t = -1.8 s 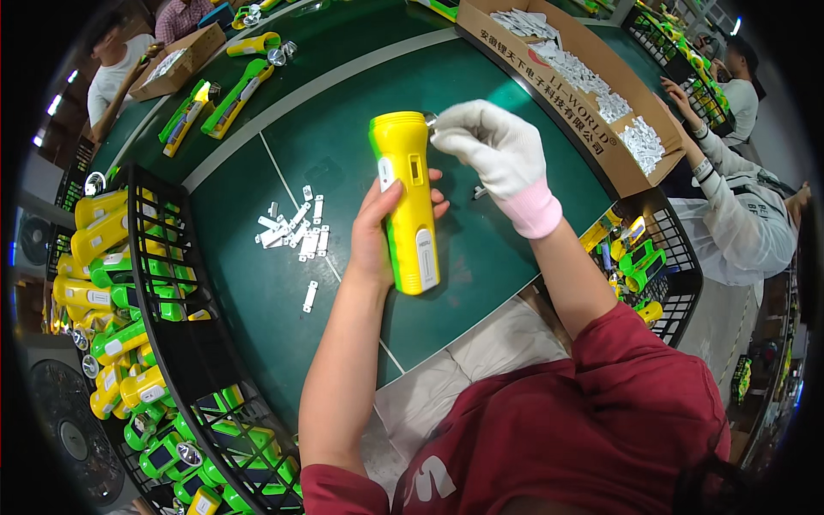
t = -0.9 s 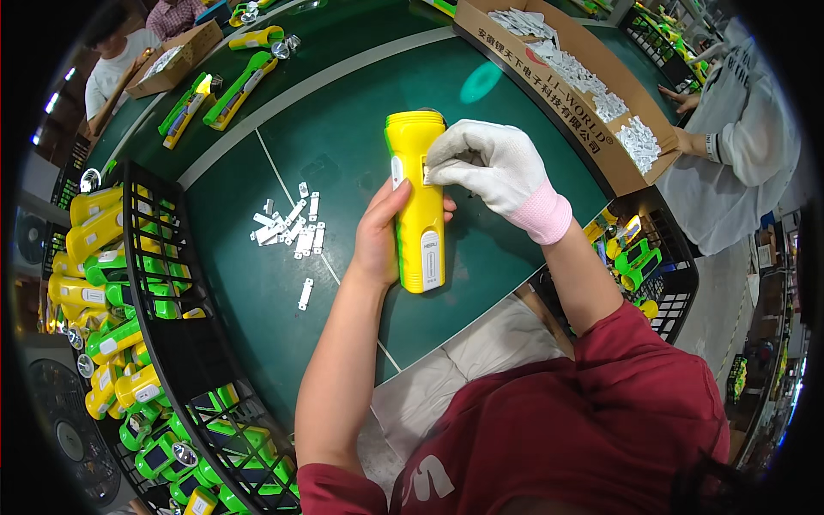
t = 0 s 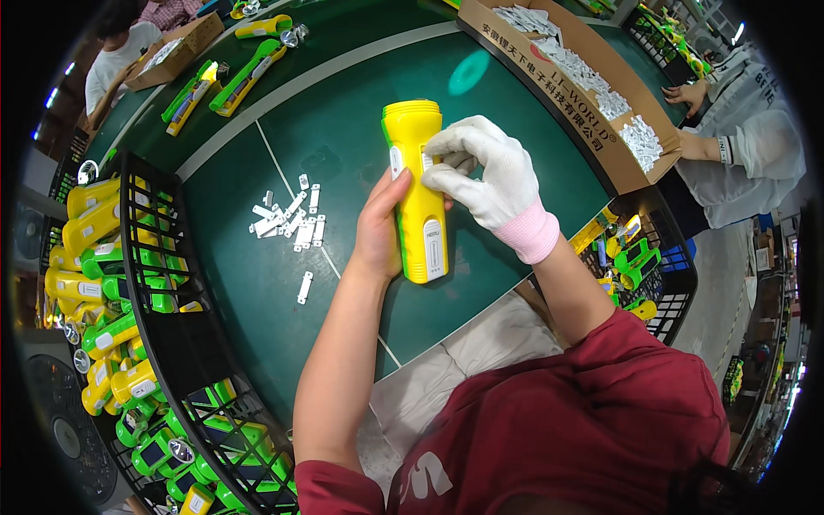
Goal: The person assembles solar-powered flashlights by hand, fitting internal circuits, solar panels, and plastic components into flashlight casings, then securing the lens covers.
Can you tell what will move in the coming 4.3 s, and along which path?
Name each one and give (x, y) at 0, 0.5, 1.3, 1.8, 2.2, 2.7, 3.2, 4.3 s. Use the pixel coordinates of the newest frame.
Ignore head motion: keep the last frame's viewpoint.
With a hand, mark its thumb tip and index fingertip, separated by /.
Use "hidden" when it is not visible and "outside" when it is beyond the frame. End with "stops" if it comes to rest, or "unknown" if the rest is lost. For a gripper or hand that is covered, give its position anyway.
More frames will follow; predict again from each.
yellow and green solar flashlight: (417, 191) (418, 192) (421, 195) (413, 195) (385, 187) (387, 181) (394, 183) (396, 180)
small white switch slider: (426, 160) (428, 162) (430, 159) (416, 155) (405, 152) (391, 148) hidden (396, 161)
left hand: (402, 169)/(428, 153) (402, 171)/(429, 154) (412, 173)/(436, 159) (404, 174)/(425, 159) (374, 168)/(383, 134) (373, 167)/(380, 134) (380, 172)/(391, 136) (369, 168)/(379, 135)
right hand: (435, 174)/(439, 154) (436, 173)/(437, 157) (432, 168)/(438, 153) (419, 159)/(408, 138) (387, 148)/(367, 135) (396, 150)/(409, 112) (396, 152)/(377, 149) (391, 136)/(376, 148)

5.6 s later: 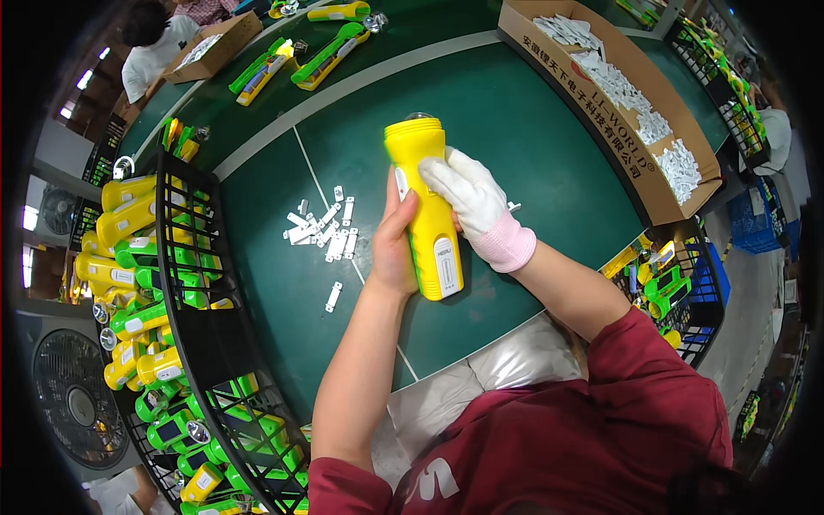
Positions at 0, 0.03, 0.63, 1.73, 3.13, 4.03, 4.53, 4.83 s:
yellow and green solar flashlight: (425, 209) (424, 208) (398, 100) (465, 4) stops
yellow and green solar flashlight: (330, 57) (330, 57) (330, 57) (330, 57) (374, 170) (380, 173) (394, 181) (390, 184)
left hand: (406, 187)/(409, 151) (403, 184)/(406, 150) (344, 178)/(350, 145) (422, 193)/(437, 161) (359, 171)/(389, 151) (385, 170)/(403, 152) (393, 179)/(403, 169) (403, 196)/(405, 166)
right hand: (427, 163)/(415, 163) (425, 163)/(415, 161) (439, 134)/(437, 143) (338, 33)/(383, 20) (389, 203)/(387, 144) (403, 206)/(395, 149) (610, 89)/(602, 84) (595, 64)/(588, 57)

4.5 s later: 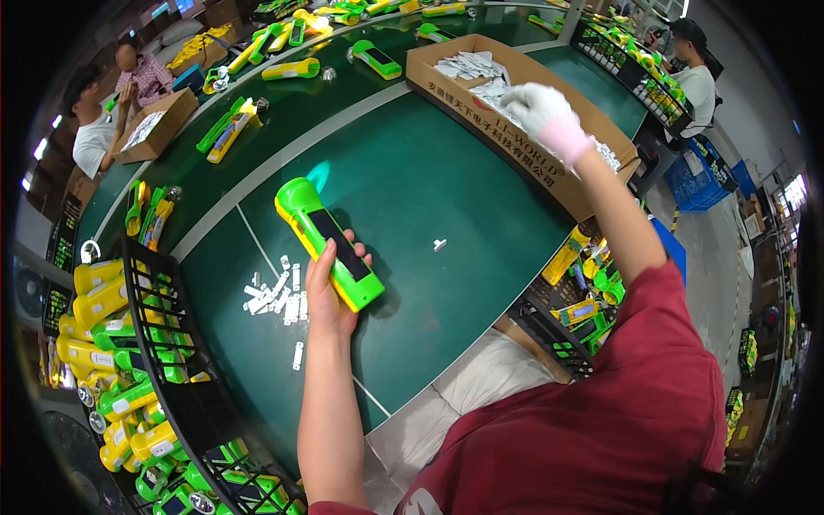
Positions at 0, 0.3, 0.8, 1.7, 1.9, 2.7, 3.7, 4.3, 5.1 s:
yellow and green solar flashlight: (328, 245) (325, 248) (336, 244) (339, 237) (344, 235) (346, 235) (357, 236) (353, 236) (341, 236)
white oval plastic cover: hidden hidden hidden (345, 217) (342, 214) (340, 216) (356, 213) (358, 186) (373, 180)
left hand: (327, 244)/(334, 233) (337, 257)/(336, 230) (341, 253)/(345, 225) (362, 241)/(346, 219) (366, 241)/(351, 218) (368, 240)/(350, 216) (372, 245)/(349, 221) (362, 241)/(354, 225) (352, 239)/(347, 216)
right hand: (509, 113)/(502, 111) (499, 90)/(492, 85) (500, 89)/(505, 86) (355, 218)/(331, 191) (345, 216)/(336, 197) (342, 215)/(338, 191) (361, 216)/(346, 199) (362, 179)/(360, 165) (369, 173)/(360, 165)

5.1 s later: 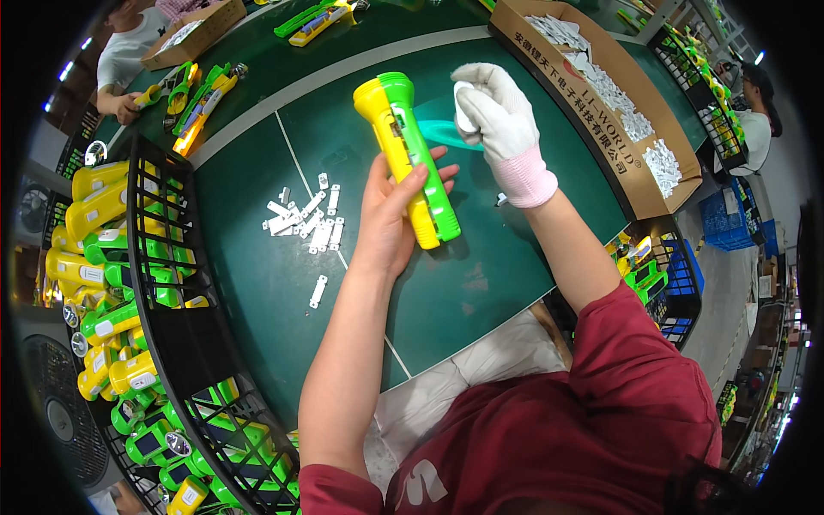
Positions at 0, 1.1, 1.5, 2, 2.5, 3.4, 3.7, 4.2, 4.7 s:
yellow and green solar flashlight: (408, 160) (363, 152) (356, 160) (405, 185) (375, 163) (364, 158) (373, 162) (401, 165) (411, 165)
white oval plastic cover: (463, 107) (461, 139) (461, 139) (461, 139) (461, 139) (461, 139) (455, 132) (446, 120) (424, 139)
left hand: (424, 165)/(416, 141) (366, 155)/(378, 131) (341, 162)/(370, 132) (362, 192)/(442, 169) (344, 161)/(387, 136) (375, 155)/(383, 137) (381, 157)/(386, 149) (429, 173)/(414, 153) (442, 181)/(419, 147)
right hand: (459, 98)/(448, 87) (400, 189)/(392, 130) (411, 169)/(402, 132) (463, 83)/(435, 83) (431, 156)/(426, 143) (400, 196)/(385, 139) (422, 149)/(418, 130) (441, 129)/(447, 133) (425, 136)/(422, 144)

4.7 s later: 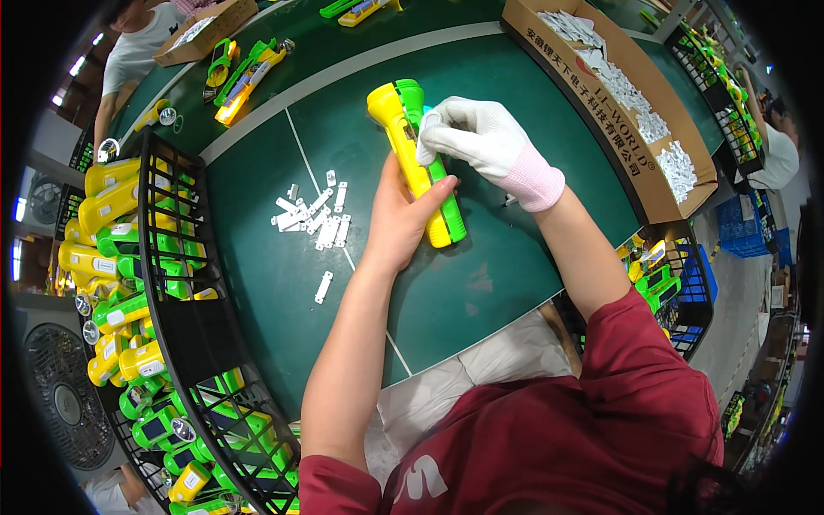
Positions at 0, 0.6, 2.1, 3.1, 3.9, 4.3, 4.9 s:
yellow and green solar flashlight: (417, 164) (420, 165) (436, 186) (424, 187) (437, 206) (437, 214) (409, 198)
white oval plastic cover: (426, 139) (425, 140) (432, 168) (415, 167) (423, 173) hidden hidden
left hand: (447, 180)/(426, 145) (449, 177)/(431, 144) (433, 164)/(446, 168) (417, 164)/(446, 165) (430, 192)/(471, 198) (421, 172)/(465, 175) (377, 158)/(424, 154)
right hand: (428, 135)/(427, 143) (428, 137)/(437, 145) (430, 117)/(428, 105) (436, 116)/(458, 86) (437, 112)/(420, 125) (526, 147)/(541, 176) (607, 96)/(610, 95)

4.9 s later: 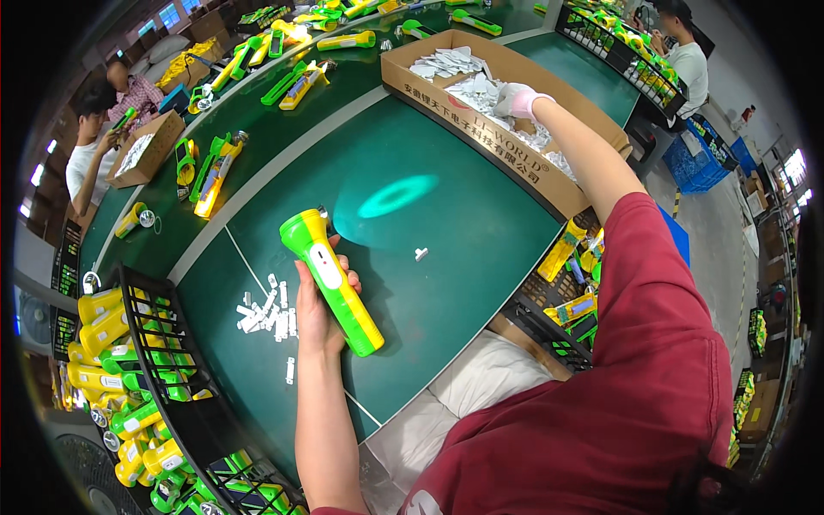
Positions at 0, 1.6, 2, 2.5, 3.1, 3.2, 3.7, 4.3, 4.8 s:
yellow and green solar flashlight: (331, 282) (332, 272) (335, 276) (340, 279) (343, 275) (343, 277) (344, 276) (345, 275) (318, 266)
left hand: (294, 259)/(334, 241) (291, 259)/(332, 245) (296, 262)/(340, 250) (304, 263)/(352, 252) (305, 259)/(342, 243) (305, 260)/(344, 244) (304, 262)/(339, 241) (304, 260)/(340, 241) (289, 262)/(315, 244)
right hand: (498, 113)/(502, 110) (327, 246)/(328, 242) (330, 246)/(333, 219) (331, 248)/(328, 214) (327, 237)/(325, 206) (328, 238)/(325, 205) (330, 244)/(329, 203) (329, 240)/(326, 204) (354, 325)/(366, 281)

